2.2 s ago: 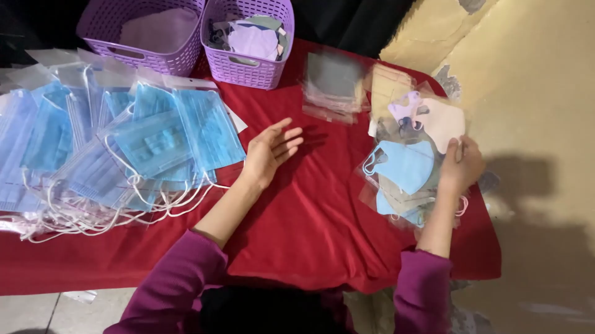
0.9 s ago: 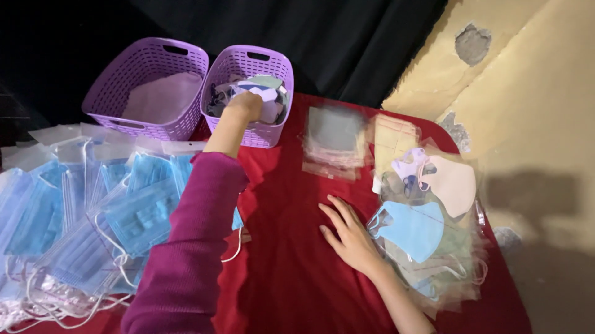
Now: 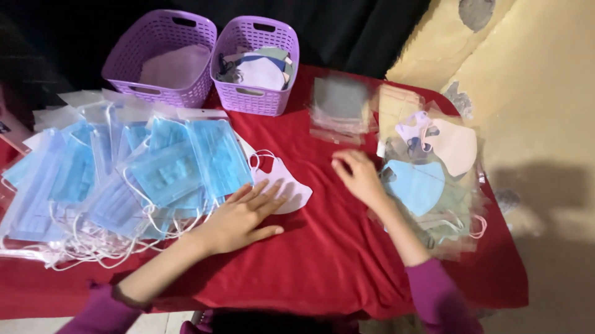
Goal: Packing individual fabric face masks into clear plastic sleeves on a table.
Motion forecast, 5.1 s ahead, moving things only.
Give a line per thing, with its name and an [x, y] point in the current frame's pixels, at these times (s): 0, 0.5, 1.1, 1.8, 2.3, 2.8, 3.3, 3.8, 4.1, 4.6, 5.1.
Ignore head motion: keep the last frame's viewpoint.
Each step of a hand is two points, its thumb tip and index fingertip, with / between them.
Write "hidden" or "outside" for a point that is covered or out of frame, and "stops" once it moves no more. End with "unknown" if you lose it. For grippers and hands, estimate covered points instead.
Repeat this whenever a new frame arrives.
lilac fabric mask: [284, 189] [286, 189] [282, 196] [279, 191] [279, 189] [312, 176] [341, 160] [315, 179] [317, 174] [324, 169] [325, 168]
clear plastic sleeve: [340, 105] [338, 104] [318, 132] [271, 140] [269, 139] [266, 139] [268, 141] [275, 147] [274, 145] [275, 150] [277, 153]
left hand: [283, 232]/[284, 198] [281, 213]/[284, 187] [284, 167]/[282, 156] [261, 144]/[260, 129] [258, 141]/[257, 127] [256, 141]/[255, 127] [255, 140]/[253, 128] [273, 148]/[276, 137] [268, 148]/[274, 143] [272, 147]/[281, 144] [286, 154]/[289, 143]
right hand: [334, 163]/[332, 157] [339, 111]/[339, 107] [326, 152]/[321, 141] [292, 194]/[296, 183] [291, 200]/[302, 179] [329, 172]/[333, 166] [357, 154]/[360, 143] [324, 172]/[325, 163] [323, 176]/[327, 166] [328, 169]/[333, 160] [328, 168]/[333, 160]

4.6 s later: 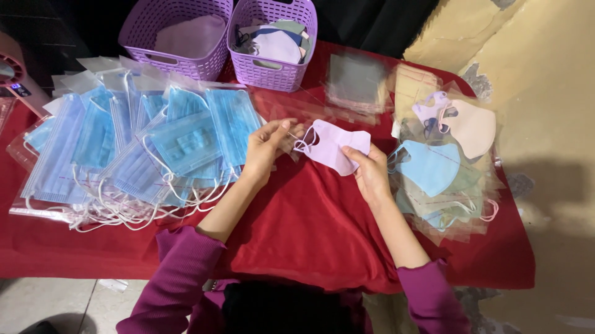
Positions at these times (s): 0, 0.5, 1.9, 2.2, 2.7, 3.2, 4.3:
clear plastic sleeve: [291, 123] [293, 126] [305, 134] [307, 136] [309, 142] [311, 138] [314, 137]
left hand: [288, 121]/[296, 118] [302, 128]/[304, 118] [311, 144]/[307, 116] [313, 145]/[307, 118] [322, 157]/[314, 122] [313, 145]/[305, 113] [308, 147]/[300, 107]
right hand: [342, 146]/[347, 138] [342, 146]/[347, 137] [355, 144]/[359, 133] [352, 145]/[356, 136] [340, 146]/[347, 136] [333, 149]/[341, 135] [333, 151]/[336, 144]

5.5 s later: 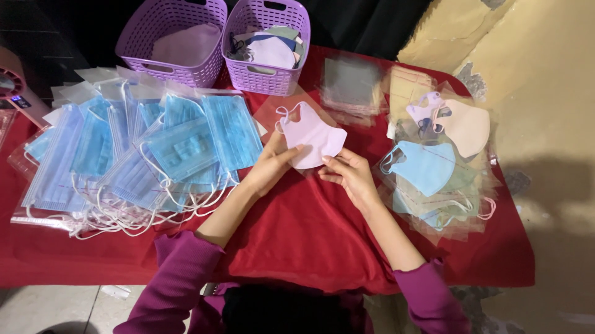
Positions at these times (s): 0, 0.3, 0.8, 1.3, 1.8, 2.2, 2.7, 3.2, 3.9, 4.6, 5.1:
lilac fabric mask: [311, 137] [309, 138] [304, 136] [304, 138] [304, 137] [301, 138] [407, 111] [468, 135] [475, 135] stops
clear plastic sleeve: [301, 131] [302, 133] [299, 135] [302, 140] [302, 141] [302, 141] [407, 113] [466, 136] [474, 135] stops
pale lilac fabric mask: [271, 53] [271, 53] [271, 53] [271, 53] [271, 53] [271, 53] [271, 53] [271, 53] [280, 57] [272, 14] [294, 149]
left hand: [303, 143]/[293, 112] [302, 145]/[294, 118] [301, 148]/[295, 124] [305, 151]/[302, 129] [311, 159]/[308, 138] [307, 155]/[302, 137] [293, 147]/[299, 130] [280, 136]/[285, 122] [262, 48]/[264, 42] [262, 15]/outside [284, 143]/[288, 121]
right hand: [324, 158]/[324, 153] [327, 156]/[326, 155] [327, 154]/[324, 155] [326, 156]/[322, 157] [328, 154]/[326, 155] [348, 140]/[352, 127] [434, 128]/[452, 124] [468, 151]/[505, 145] [335, 160]/[338, 137] [337, 157]/[339, 138] [334, 155]/[338, 138]

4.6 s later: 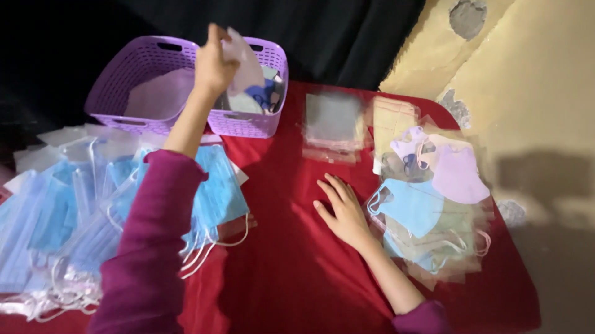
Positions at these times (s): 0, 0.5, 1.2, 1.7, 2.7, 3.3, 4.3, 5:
pale lilac fabric mask: [242, 63] [273, 195] [274, 201] [273, 203] [271, 201] [318, 195] [340, 174] [310, 204]
clear plastic sleeve: [333, 122] [333, 122] [331, 123] [279, 179] [244, 179] [289, 164] [271, 167] [271, 163]
left hand: [232, 63]/[224, 40] [263, 188]/[266, 166] [252, 186]/[257, 176] [281, 185]/[288, 181] [247, 173]/[233, 175] [281, 165]/[277, 151] [267, 165]/[263, 151] [261, 162]/[257, 145]
right hand: [317, 203]/[319, 182] [316, 199]/[318, 180] [338, 133]/[338, 130] [298, 203]/[297, 195] [297, 205]/[297, 196] [321, 203]/[324, 193] [336, 185]/[334, 182] [305, 214]/[309, 199]

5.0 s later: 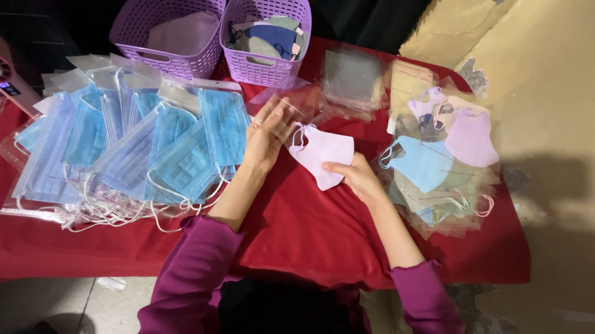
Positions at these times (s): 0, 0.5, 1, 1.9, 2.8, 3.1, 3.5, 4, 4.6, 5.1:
pale lilac fabric mask: [324, 156] [335, 145] [328, 151] [336, 145] [332, 146] [334, 147] [331, 145] [319, 130] [326, 128] [320, 128]
clear plastic sleeve: [290, 111] [293, 122] [296, 115] [304, 122] [313, 126] [317, 129] [315, 127] [310, 124] [318, 123] [315, 125]
left hand: [281, 109]/[277, 94] [299, 117]/[293, 97] [290, 111]/[288, 95] [314, 134]/[304, 102] [317, 140]/[307, 105] [320, 142]/[314, 111] [317, 140]/[314, 109] [311, 127]/[308, 113] [313, 130]/[311, 110] [315, 135]/[311, 112]
right hand: [320, 165]/[323, 153] [329, 154]/[334, 144] [323, 159]/[326, 151] [330, 149]/[333, 143] [332, 144]/[330, 139] [327, 155]/[326, 148] [334, 150]/[334, 146] [338, 146]/[338, 141] [342, 144]/[345, 140] [338, 146]/[340, 143]

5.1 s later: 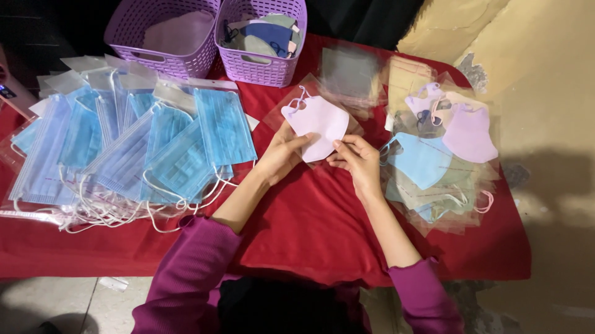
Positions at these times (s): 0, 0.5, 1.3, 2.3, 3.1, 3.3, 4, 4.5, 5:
pale lilac fabric mask: [317, 126] [316, 127] [397, 100] [461, 163] stops
clear plastic sleeve: [312, 123] [312, 125] [393, 100] [461, 164] stops
grey fabric mask: [258, 45] [258, 45] [258, 45] [258, 45] [268, 51] [262, 35] [286, 151] stops
left hand: [312, 133]/[308, 110] [301, 122]/[305, 113] [286, 115]/[290, 101] [251, 52]/[262, 37] [255, 46]/[257, 41] [240, 23]/[255, 16] [275, 132]/[277, 115] [269, 127]/[272, 119] [292, 106]/[290, 102]
right hand: [336, 144]/[338, 141] [335, 142]/[334, 141] [422, 123]/[456, 112] [308, 164]/[310, 144] [310, 163]/[310, 144] [312, 163]/[312, 145] [334, 145]/[326, 139] [348, 96]/[357, 90] [342, 107]/[343, 100]

